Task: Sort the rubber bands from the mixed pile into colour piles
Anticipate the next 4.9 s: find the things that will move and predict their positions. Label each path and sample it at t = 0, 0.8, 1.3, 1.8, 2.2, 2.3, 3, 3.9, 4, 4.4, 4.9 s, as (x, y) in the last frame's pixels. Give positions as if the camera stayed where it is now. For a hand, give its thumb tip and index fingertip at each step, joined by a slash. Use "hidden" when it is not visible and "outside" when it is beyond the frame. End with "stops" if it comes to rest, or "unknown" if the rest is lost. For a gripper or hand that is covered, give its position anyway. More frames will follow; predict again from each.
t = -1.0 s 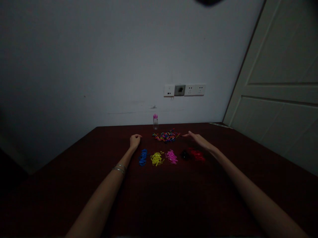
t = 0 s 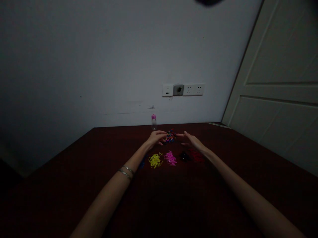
left hand: (167, 135)/(167, 133) (172, 136)/(173, 136) (162, 132)/(162, 131) (135, 133)/(136, 132) (136, 134)/(137, 134) (136, 134)/(137, 134) (154, 137)/(153, 138) (165, 142)/(165, 141) (165, 142)/(164, 141) (164, 140)/(163, 141) (152, 140)/(152, 140)
right hand: (184, 132)/(176, 135) (182, 134)/(174, 137) (188, 130)/(180, 134) (191, 132)/(186, 145) (187, 137)/(185, 150) (187, 136)/(184, 148) (196, 142)/(194, 140) stops

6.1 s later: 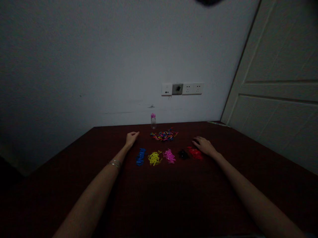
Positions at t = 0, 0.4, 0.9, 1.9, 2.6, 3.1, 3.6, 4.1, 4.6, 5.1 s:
red rubber band: hidden hidden (172, 140) (179, 140) (187, 149) hidden hidden hidden hidden hidden
right hand: (193, 142)/(193, 140) (185, 138)/(184, 137) (171, 141)/(173, 142) (180, 139)/(179, 141) (187, 147)/(187, 149) (187, 140)/(185, 141) (187, 135)/(182, 134) (182, 132)/(178, 131) stops

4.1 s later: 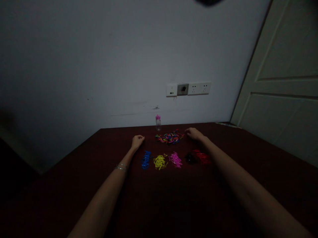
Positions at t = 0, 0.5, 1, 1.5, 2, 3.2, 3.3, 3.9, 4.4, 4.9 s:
pink rubber band: (183, 135) (183, 134) (183, 134) (183, 138) (177, 154) hidden hidden hidden hidden hidden
black rubber band: hidden hidden hidden hidden hidden hidden hidden hidden (159, 137) (167, 141)
left hand: (145, 137)/(145, 140) (144, 137)/(144, 139) (143, 137)/(144, 139) (142, 137)/(143, 139) (142, 136)/(143, 139) (156, 143)/(157, 142) (156, 142)/(157, 142) (157, 141)/(157, 142) (156, 138)/(156, 138) (165, 141)/(166, 141)
right hand: (188, 134)/(184, 132) (185, 135)/(184, 135) (186, 134)/(186, 134) (184, 138)/(183, 139) (178, 154)/(177, 154) (203, 143)/(201, 142) stops

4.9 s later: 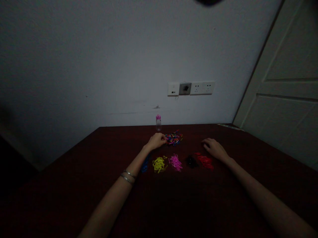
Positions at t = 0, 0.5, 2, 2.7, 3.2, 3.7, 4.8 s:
black rubber band: (167, 141) (193, 162) hidden hidden hidden hidden hidden
left hand: (165, 141)/(166, 142) (191, 162)/(191, 163) (144, 138)/(144, 139) stops
right hand: (204, 145)/(201, 143) (204, 144)/(201, 143) (204, 144)/(201, 143) (170, 147)/(169, 146) (170, 144)/(168, 143) (174, 142)/(171, 140) (200, 146)/(196, 145)

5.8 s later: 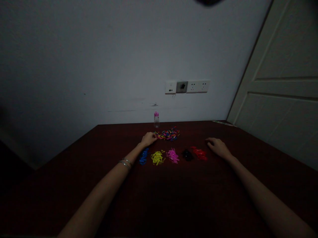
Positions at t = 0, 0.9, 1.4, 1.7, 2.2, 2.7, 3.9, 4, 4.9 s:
red rubber band: (157, 138) (193, 147) hidden hidden hidden hidden hidden hidden hidden
left hand: (157, 139)/(156, 139) (190, 146)/(191, 145) (156, 129)/(156, 129) (138, 129)/(139, 130) (137, 130)/(138, 132) stops
right hand: (208, 143)/(205, 140) (208, 143)/(204, 140) (207, 143)/(205, 140) (208, 143)/(205, 140) (208, 143)/(205, 141) (190, 138)/(186, 136) (179, 134)/(179, 136) (175, 137)/(175, 138) (176, 139)/(175, 139)

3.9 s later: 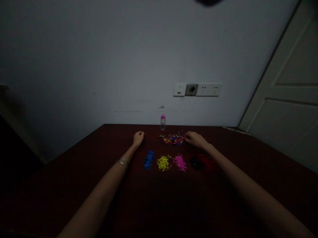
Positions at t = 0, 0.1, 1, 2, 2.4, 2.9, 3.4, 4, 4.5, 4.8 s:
pink rubber band: hidden hidden hidden hidden (165, 141) (164, 139) (171, 148) (170, 150) (173, 154) (174, 156)
left hand: (143, 133)/(145, 135) (143, 133)/(145, 135) (143, 133)/(145, 135) (164, 143)/(165, 141) (165, 142)/(165, 142) (164, 138)/(164, 138) (168, 149)/(169, 149) (168, 150)/(168, 149) (171, 154)/(172, 154) (171, 155)/(173, 157)
right hand: (186, 139)/(186, 140) (182, 141)/(182, 142) (182, 144)/(181, 143) (203, 145)/(201, 142) stops

